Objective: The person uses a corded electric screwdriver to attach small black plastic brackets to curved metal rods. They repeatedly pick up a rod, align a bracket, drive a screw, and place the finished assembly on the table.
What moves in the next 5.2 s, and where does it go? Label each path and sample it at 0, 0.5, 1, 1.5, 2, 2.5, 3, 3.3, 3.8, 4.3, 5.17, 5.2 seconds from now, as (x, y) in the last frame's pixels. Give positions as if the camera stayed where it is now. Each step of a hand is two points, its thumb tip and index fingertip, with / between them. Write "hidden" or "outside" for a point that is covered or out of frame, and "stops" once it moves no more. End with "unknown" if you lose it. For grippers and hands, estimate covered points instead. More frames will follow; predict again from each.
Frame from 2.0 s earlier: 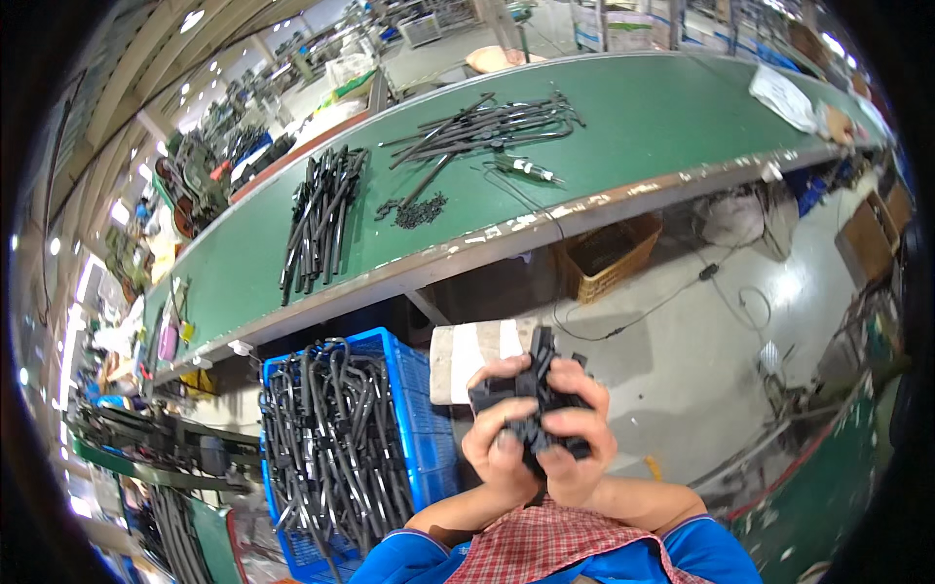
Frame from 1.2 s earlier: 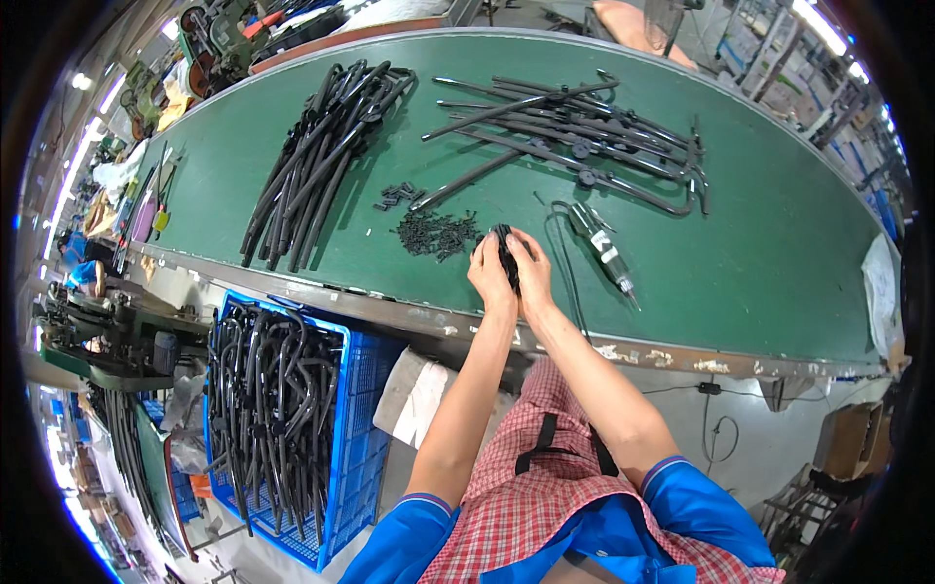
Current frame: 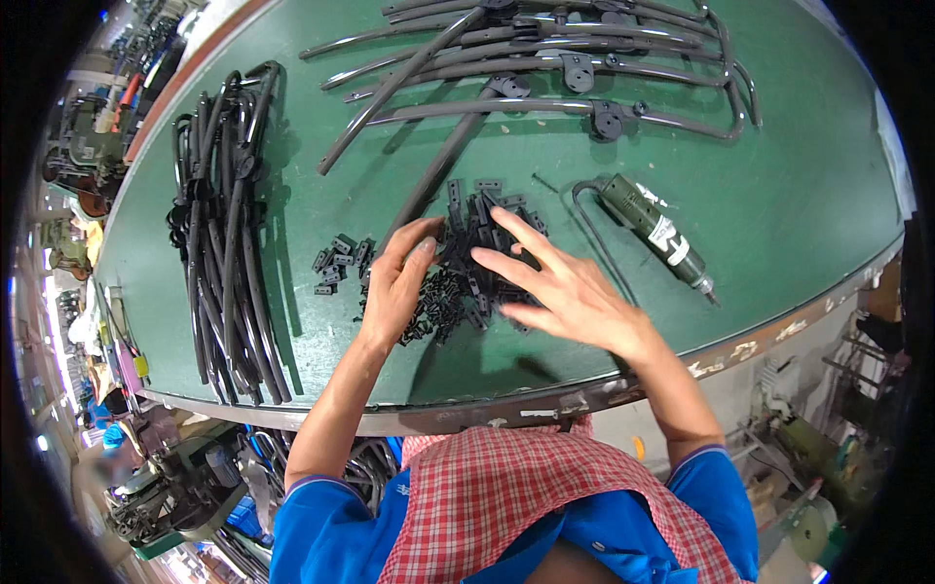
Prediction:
green corded electric screwdriver: (657, 234) (657, 218) (649, 211) (729, 359) (611, 355) (607, 359) (593, 330) (569, 355) (579, 343) (597, 380) (623, 336) (622, 337)
curved dark metal rod with hinge: (431, 48) (464, 28) (478, 3) (557, 309) (559, 345) (518, 361) stops
left hand: (428, 244)/(436, 219) (365, 103)/(366, 97) (388, 104)/(385, 122) (413, 382)/(412, 360) (451, 374)/(456, 352) (451, 311)/(442, 301) (445, 320)/(456, 310) (441, 330)/(456, 322) (450, 337)/(470, 329) (454, 340)/(471, 331) (483, 256)/(473, 236) (483, 253)/(472, 233)
right hand: (514, 308)/(487, 259) (663, 253)/(686, 217) (640, 232)/(672, 192) (767, 377)/(744, 308) (626, 367)/(599, 313) (622, 372)/(598, 317) (641, 399)/(602, 242) (634, 425)/(581, 263) (657, 391)/(597, 259) (655, 444)/(626, 304) (676, 344)/(631, 297) (675, 344)/(629, 298)

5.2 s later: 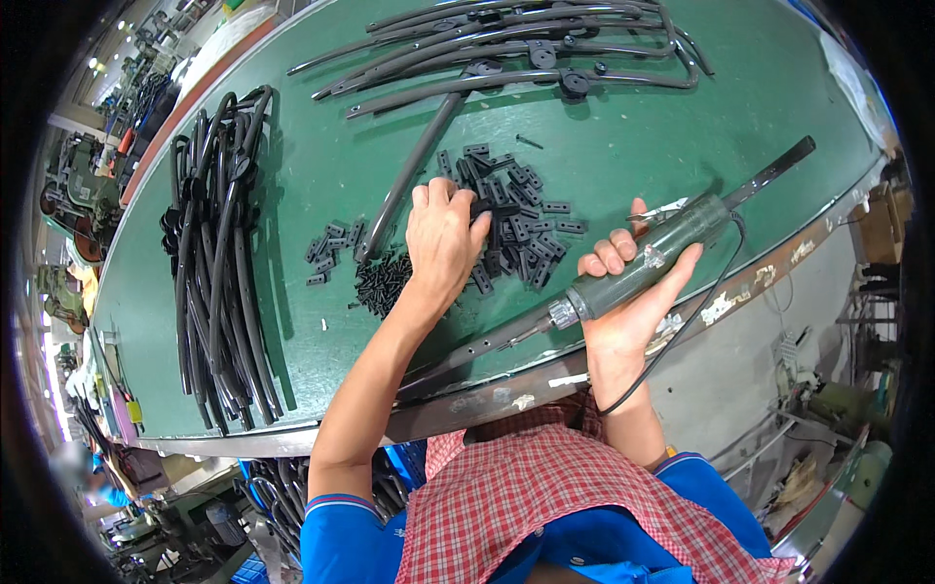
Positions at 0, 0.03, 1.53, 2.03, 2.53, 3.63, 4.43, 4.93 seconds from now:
green corded electric screwdriver: (646, 260) (645, 261) (553, 288) (633, 248) (599, 286) (589, 245) (414, 385) (682, 296)
curved dark metal rod with hinge: (538, 317) (538, 317) (523, 329) (550, 305) (530, 320) (530, 320) (520, 338) (587, 299)
small black two-hole bracket: (479, 209) (480, 209) (476, 349) (478, 339) (473, 343) (473, 343) (496, 346) hidden
left hand: (485, 215)/(472, 196) (485, 213)/(471, 195) (494, 362)/(484, 342) (489, 349)/(481, 328) (451, 289)/(444, 279) (446, 323)/(462, 312) (486, 363)/(481, 338) (478, 374)/(491, 336)
right hand: (701, 247)/(642, 207) (700, 249)/(640, 208) (640, 326)/(507, 186) (713, 240)/(584, 162) (631, 258)/(569, 248) (691, 254)/(569, 136) (443, 457)/(379, 322) (741, 295)/(659, 239)

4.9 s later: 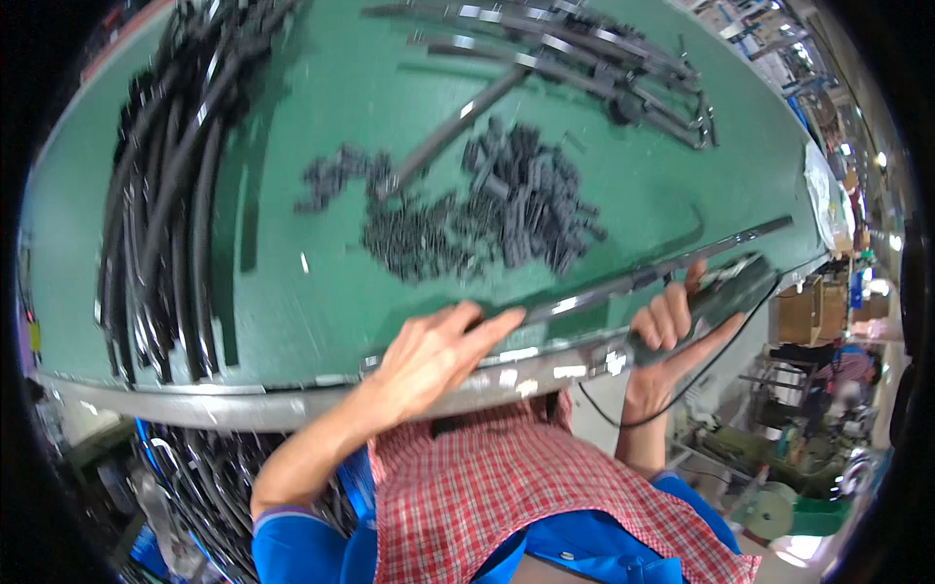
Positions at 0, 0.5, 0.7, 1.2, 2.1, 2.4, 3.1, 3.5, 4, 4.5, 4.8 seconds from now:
green corded electric screwdriver: (701, 310) (668, 301) (666, 306) (662, 310) (663, 304) (664, 300) (649, 289) (634, 284) (663, 270) (697, 241) (692, 236)
curved dark metal rod with hinge: (587, 298) (223, 86) (230, 78) stops
curved dark metal rod with hinge: (592, 88) (592, 88) (592, 88) (592, 88) (592, 88) (610, 103) (587, 294) (574, 287) stops
left hand: (482, 352)/(508, 314) (187, 182)/(179, 180) (217, 98)/(183, 118) (337, 48)/(324, 4) (361, 43)/(360, 34) (501, 82)/(494, 68) (456, 335)/(469, 301) (483, 278)/(486, 235) (492, 255)/(498, 236) (501, 249)/(515, 241) (506, 257)/(517, 256)
right hand: (743, 318)/(697, 261) (694, 303)/(668, 272) (689, 306)/(664, 271) (688, 300)/(658, 270) (686, 306)/(658, 274) (687, 303)/(658, 271) (691, 283)/(620, 239) (674, 265)/(615, 236) (712, 272)/(644, 216) (761, 288)/(707, 163) (757, 281)/(706, 162)

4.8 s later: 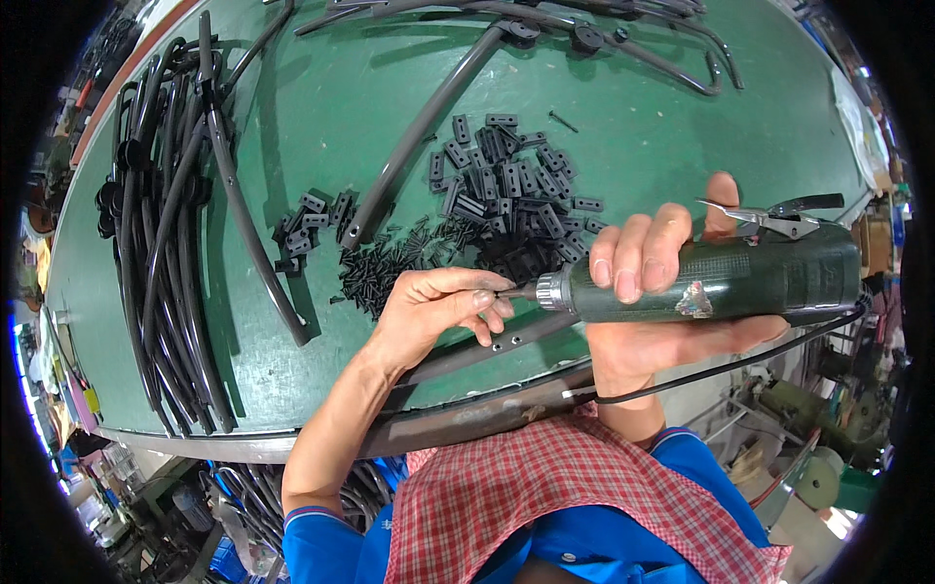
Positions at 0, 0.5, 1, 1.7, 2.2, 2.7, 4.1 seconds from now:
green corded electric screwdriver: (701, 280) (679, 267) (668, 277) (714, 395) (667, 341) (638, 255) (584, 478)
curved dark metal rod with hinge: (555, 323) (555, 323) (555, 323) (564, 315) (539, 329) (544, 329) (514, 328)
small black two-hole bracket: hidden hidden (481, 260) (511, 336) (520, 335) (512, 339) (508, 338)
left hand: (487, 296)/(504, 287) (462, 270)/(469, 243) (477, 272)/(479, 246) (505, 350)/(499, 325) (515, 352)/(507, 328) (507, 346)/(499, 322) (502, 359)/(498, 330)
right hand: (787, 339)/(723, 166) (740, 261)/(683, 205) (719, 266)/(659, 228) (759, 477)/(717, 254) (725, 381)/(586, 228) (699, 326)/(591, 147) (546, 491)/(486, 357)

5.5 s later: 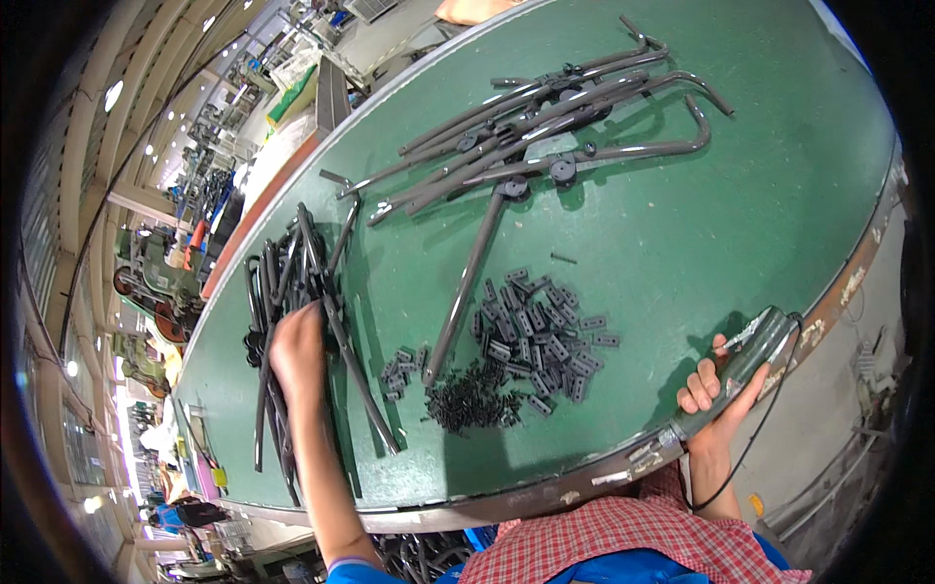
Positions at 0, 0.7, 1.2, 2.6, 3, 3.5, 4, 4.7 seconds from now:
green corded electric screwdriver: (733, 372) (729, 373) (722, 351) (577, 418) (605, 384) (644, 386) (642, 391) (659, 392)
curved dark metal rod with hinge: (544, 130) (628, 188) (620, 395) (603, 403) (603, 403) (603, 403) (603, 403) (616, 396)
small black two-hole bracket: hidden hidden hidden hidden hidden hidden (513, 323) (537, 436)
left hand: (310, 316)/(310, 306) (501, 329)/(506, 318) (525, 453)/(525, 430) (517, 446)/(516, 432) (522, 453)/(518, 439) (481, 379)/(483, 365) (513, 333)/(502, 316) (536, 448)/(526, 432)
right hand: (767, 364)/(722, 339) (766, 358)/(716, 342) (794, 371)/(704, 267) (634, 456)/(552, 339) (672, 378)/(571, 323) (693, 357)/(628, 345) (685, 361)/(620, 352) (724, 390)/(630, 336)

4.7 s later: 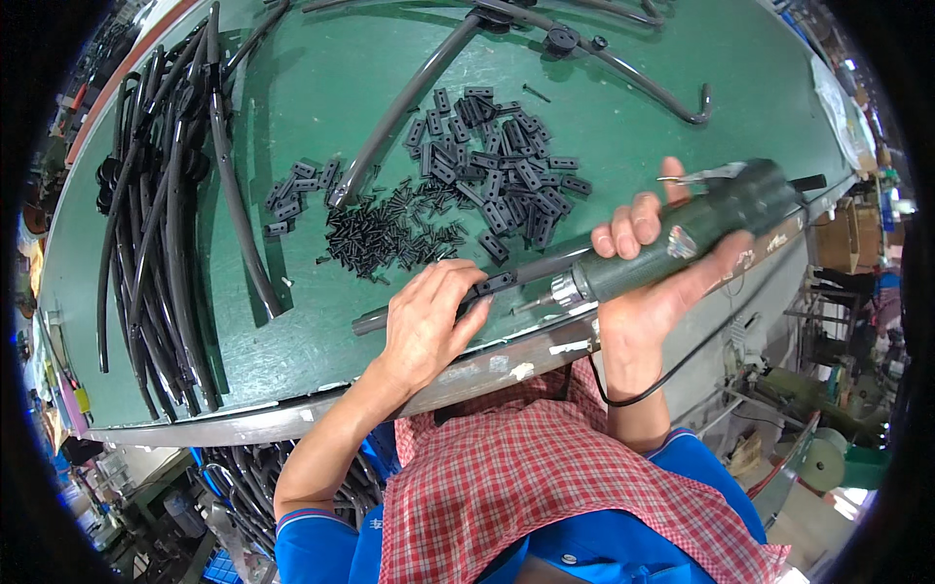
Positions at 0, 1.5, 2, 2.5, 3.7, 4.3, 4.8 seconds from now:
green corded electric screwdriver: (684, 234) (557, 163) (641, 204) (615, 196) (571, 305) (711, 269) (677, 256)
curved dark metal rod with hinge: (562, 260) (505, 277) (495, 267) (495, 267) (496, 267) (559, 244) (109, 198)
left hand: (482, 303)/(476, 279) (488, 302)/(481, 284) (463, 276)/(463, 256) (423, 252)/(430, 242) (485, 309)/(481, 279) (460, 312)/(482, 271) (111, 290)/(101, 280)
right hand: (750, 245)/(664, 165) (578, 211)/(506, 100) (758, 249)/(626, 85) (733, 267)/(602, 72) (645, 372)/(470, 172) (758, 265)/(712, 215) (712, 248)/(678, 219)

